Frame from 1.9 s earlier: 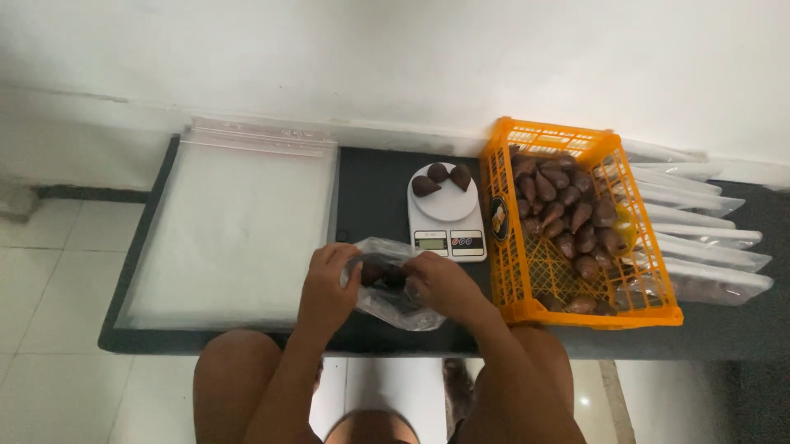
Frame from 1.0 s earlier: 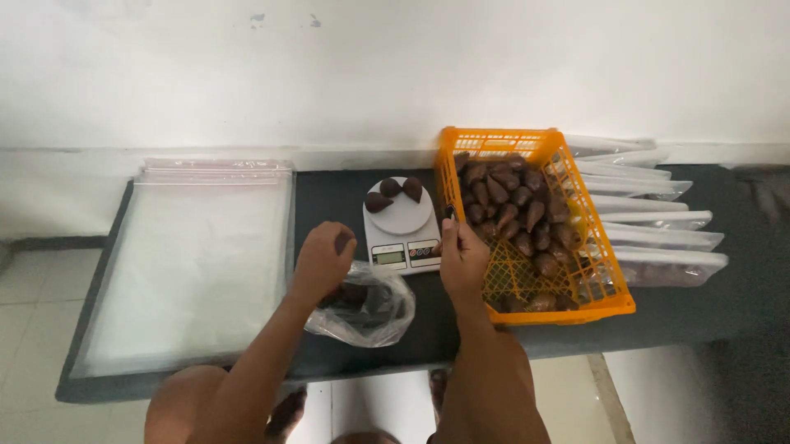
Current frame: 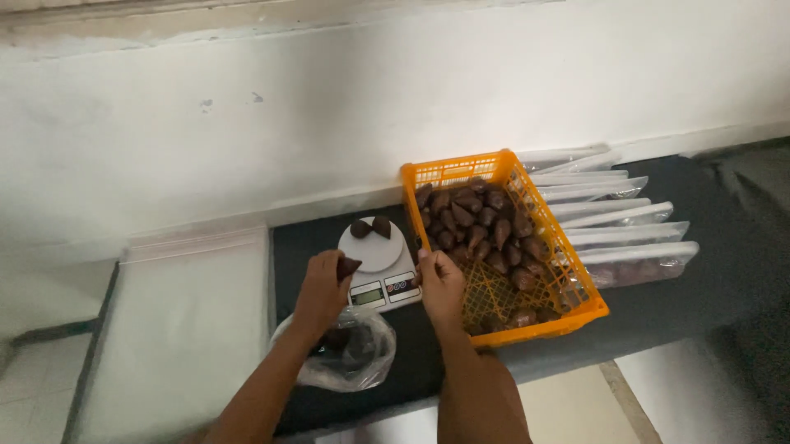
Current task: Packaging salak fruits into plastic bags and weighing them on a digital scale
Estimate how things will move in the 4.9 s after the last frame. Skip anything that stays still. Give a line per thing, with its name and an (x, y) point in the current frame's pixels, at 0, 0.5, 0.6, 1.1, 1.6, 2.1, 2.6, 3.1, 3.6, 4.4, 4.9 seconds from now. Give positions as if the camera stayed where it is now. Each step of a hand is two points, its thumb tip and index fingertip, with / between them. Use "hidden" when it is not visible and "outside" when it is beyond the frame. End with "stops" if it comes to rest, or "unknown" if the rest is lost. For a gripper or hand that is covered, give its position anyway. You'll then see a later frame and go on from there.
clear plastic zip bag with salak fruits: (346, 350) (346, 350) (346, 350) (346, 350) (343, 346) (335, 349) (339, 362) (332, 363) (342, 360) (320, 368) (320, 368)
brown teardrop salak fruit: (347, 265) (310, 336) (311, 335) (314, 341) (354, 299) (348, 343) (346, 354) hidden hidden hidden hidden
round brown salak fruit: (360, 229) (360, 229) (360, 229) (360, 229) (360, 229) (360, 229) (360, 229) (360, 229) (360, 229) (358, 231) (354, 261)
left hand: (348, 277)/(343, 258) (320, 351)/(303, 326) (319, 353)/(305, 325) (309, 337)/(311, 335) (302, 340)/(312, 339) (329, 362)/(334, 354) (332, 387)/(335, 376) (346, 377)/(353, 352) (351, 376)/(357, 351) (268, 314)/(273, 305) (271, 320)/(277, 312)
right hand: (423, 250)/(418, 271) (328, 326)/(327, 319) (325, 326)/(324, 307) (319, 359)/(310, 330) (360, 308)/(362, 284) (355, 354)/(343, 333) (358, 351)/(353, 351) (349, 349)/(348, 340) (371, 296)/(372, 290) (358, 243)/(348, 213) (348, 272)/(346, 251)

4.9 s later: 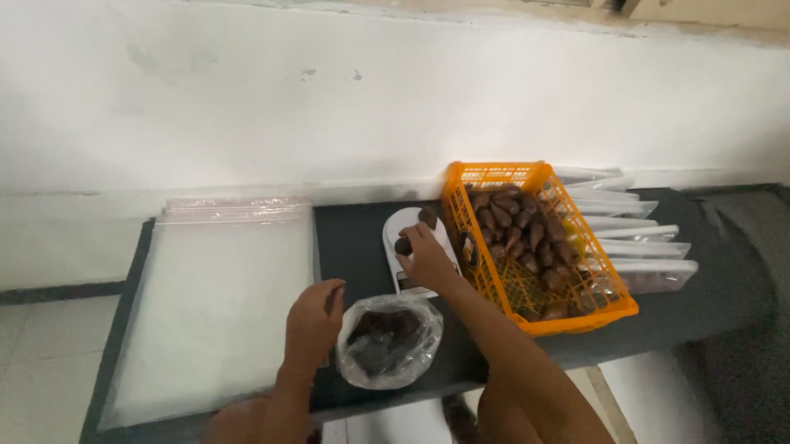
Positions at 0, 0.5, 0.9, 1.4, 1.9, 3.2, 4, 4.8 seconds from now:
round brown salak fruit: (404, 245) (427, 294) (387, 334) hidden hidden hidden hidden hidden
brown pointed salak fruit: (427, 217) (427, 217) (427, 217) (427, 217) (428, 219) (428, 283) (392, 336) hidden
left hand: (340, 292)/(343, 285) (365, 321)/(367, 314) (369, 326)/(382, 316) (366, 321)/(375, 312) (353, 305)/(362, 295) (359, 331)/(331, 307) (364, 318)/(350, 324) (362, 317)/(350, 326)
right hand: (399, 255)/(400, 235) (427, 304)/(428, 281) (392, 355)/(382, 328) (390, 328)/(394, 326) (421, 237)/(428, 217) (431, 301)/(425, 268) (433, 297)/(427, 279) (433, 321)/(441, 324)

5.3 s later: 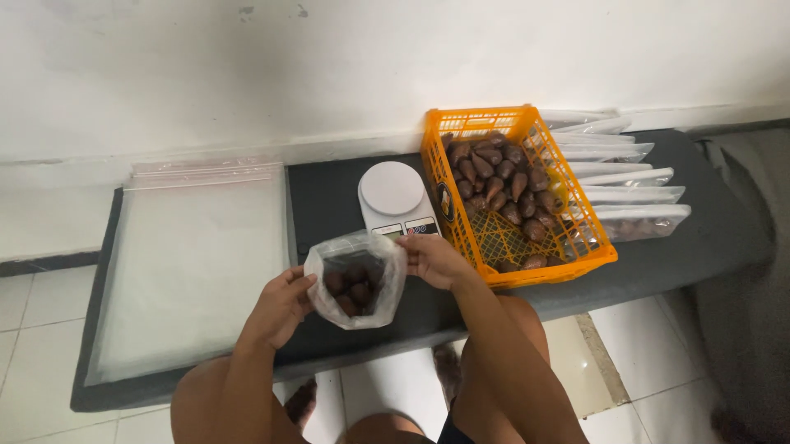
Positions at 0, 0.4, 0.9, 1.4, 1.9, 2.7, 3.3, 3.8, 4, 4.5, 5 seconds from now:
clear plastic zip bag with salak fruits: (355, 280) (361, 284) (362, 266) (363, 269) (362, 270) (350, 263) (352, 278) (357, 267) (362, 260) (361, 260) (312, 185)
left hand: (315, 276)/(317, 267) (328, 287)/(320, 272) (288, 275)/(290, 274) (300, 271)/(304, 268) (269, 276)/(265, 278) (271, 275)/(285, 260) (265, 285)/(271, 278) (279, 275)/(287, 264) (268, 277)/(283, 265) (277, 262)/(268, 259) (215, 197)/(212, 188)
right hand: (398, 238)/(393, 242) (396, 270)/(392, 251) (431, 244)/(431, 234) (416, 251)/(412, 241) (441, 240)/(432, 229) (422, 243)/(422, 235) (440, 239)/(430, 232) (442, 234)/(427, 228) (451, 231)/(431, 224) (446, 211)/(438, 203) (397, 163)/(396, 152)

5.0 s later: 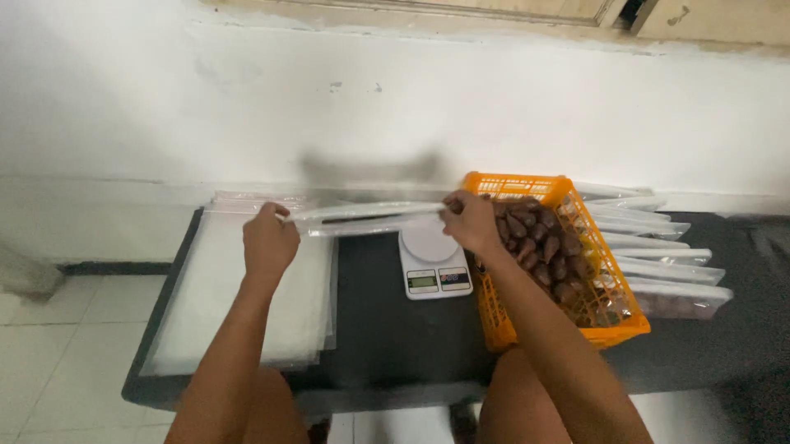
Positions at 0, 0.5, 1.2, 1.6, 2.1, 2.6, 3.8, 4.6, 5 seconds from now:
clear plastic zip bag with salak fruits: (368, 224) (364, 254) (369, 258) (372, 257) (370, 258) (373, 260) (374, 261) (378, 265) (379, 265)
left hand: (287, 225)/(285, 217) (297, 285)/(296, 280) (290, 297)/(300, 288) (311, 296)/(310, 287) (306, 300)/(307, 295) (326, 293)/(325, 295) (305, 299)/(313, 287) (328, 302)/(327, 289) (316, 302)/(317, 300)
right hand: (442, 214)/(443, 205) (417, 286)/(416, 270) (432, 273)/(435, 273) (444, 263)/(450, 259) (444, 270)/(453, 273) (444, 270)/(440, 267) (454, 271)/(452, 265) (450, 274)/(447, 260) (460, 275)/(462, 269)

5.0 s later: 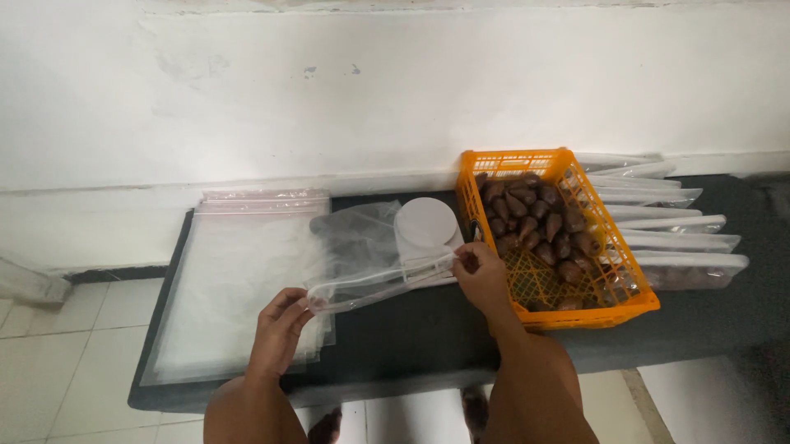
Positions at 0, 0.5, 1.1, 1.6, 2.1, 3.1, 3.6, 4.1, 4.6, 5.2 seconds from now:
clear plastic zip bag with salak fruits: (369, 257) (369, 257) (368, 258) (369, 258) (367, 253) (365, 255) (368, 267) (374, 286) (373, 290) (373, 293)
left hand: (306, 300)/(307, 298) (304, 302)/(307, 297) (301, 301)/(300, 297) (302, 311)/(315, 299) (295, 299)/(290, 298) (296, 311)/(296, 288) (305, 322)/(307, 322) (311, 361)/(315, 359) (304, 375)/(310, 359) (301, 386)/(318, 350)
right hand: (456, 261)/(457, 255) (451, 264)/(452, 252) (454, 259)/(454, 252) (449, 264)/(450, 256) (458, 255)/(459, 256) (452, 262)/(445, 249) (444, 272)/(444, 273) (440, 332)/(445, 319) (439, 333)/(444, 326) (441, 336)/(442, 312)

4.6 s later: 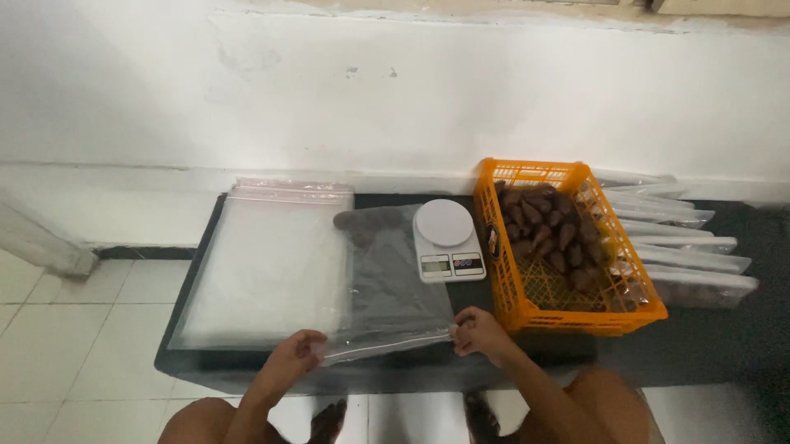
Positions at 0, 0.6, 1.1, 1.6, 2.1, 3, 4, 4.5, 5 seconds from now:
clear plastic zip bag with salak fruits: (390, 282) (390, 285) (388, 280) (390, 290) (382, 271) (334, 185) (344, 269) (345, 272) (343, 275)
left hand: (319, 357)/(325, 343) (317, 365)/(334, 334) (313, 350)/(321, 312) (325, 368)/(328, 344) (313, 325)/(319, 312) (252, 172)/(245, 147) (337, 246)/(327, 227) (338, 250)/(326, 233) (314, 246)/(291, 236)
right hand: (450, 329)/(455, 324) (452, 332)/(454, 310) (454, 343)/(444, 300) (454, 343)/(439, 326) (440, 309)/(432, 286) (418, 170)/(422, 142) (335, 251)/(340, 223) (337, 253)/(344, 230) (346, 244)/(360, 220)

